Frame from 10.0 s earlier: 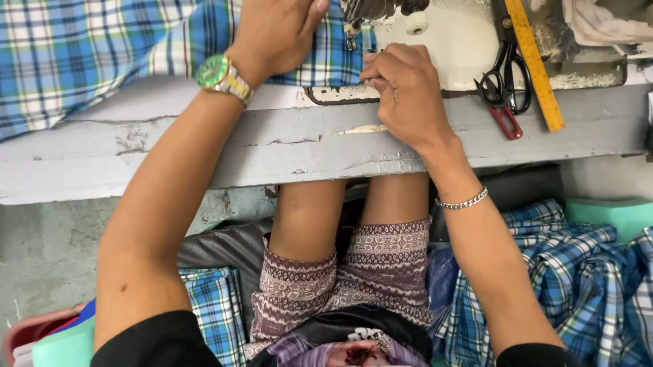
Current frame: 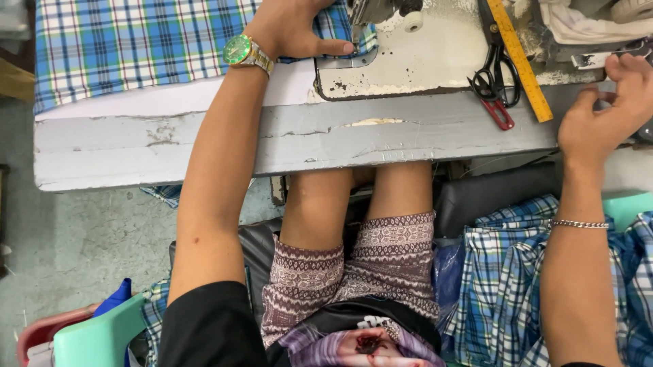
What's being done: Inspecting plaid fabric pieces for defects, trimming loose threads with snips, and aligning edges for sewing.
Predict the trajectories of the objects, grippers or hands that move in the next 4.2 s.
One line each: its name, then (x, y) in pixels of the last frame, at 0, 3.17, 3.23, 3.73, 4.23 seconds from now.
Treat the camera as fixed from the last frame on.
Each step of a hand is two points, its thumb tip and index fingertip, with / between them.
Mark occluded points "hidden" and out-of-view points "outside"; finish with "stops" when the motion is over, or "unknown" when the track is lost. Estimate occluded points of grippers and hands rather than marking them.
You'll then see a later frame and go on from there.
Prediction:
blue plaid fabric piece: hidden (160, 43) (160, 36) outside outside

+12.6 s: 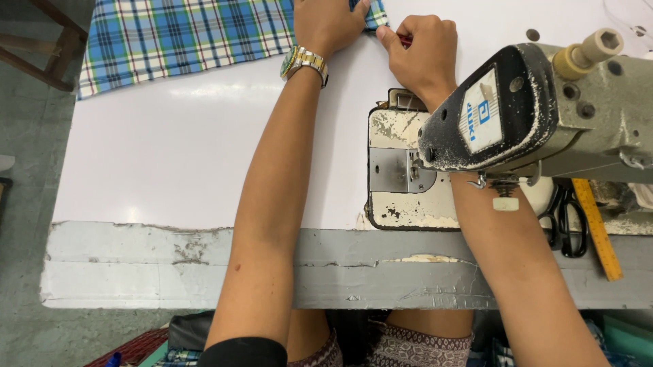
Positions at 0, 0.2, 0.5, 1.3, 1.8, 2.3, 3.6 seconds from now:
blue plaid fabric piece: hidden (204, 30) (185, 15) (162, 64) (177, 137) (236, 335) (244, 338)
red thread snips: (403, 40) (408, 41) (411, 34) (424, 76) (430, 175) (436, 265) (416, 321)
right hand: (379, 29)/(400, 52) (385, 29)/(408, 57) (405, 23)/(435, 60) (421, 69)/(422, 120) (435, 104)/(433, 144) (433, 277)/(440, 275) (387, 340)/(413, 326)

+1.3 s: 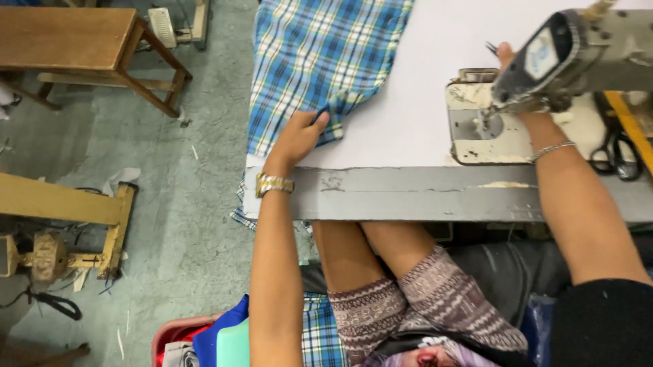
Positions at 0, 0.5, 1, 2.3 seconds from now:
blue plaid fabric piece: (321, 61) (339, 100) (389, 215) (394, 218)
red thread snips: (496, 51) (507, 121) (518, 191) (512, 211)
left hand: (323, 117)/(321, 140) (342, 185)/(344, 198) (451, 263)/(450, 245) (497, 209)/(488, 200)
right hand: (493, 46)/(496, 83) (505, 70)/(505, 102) (517, 197)/(521, 203) (490, 227)/(509, 219)

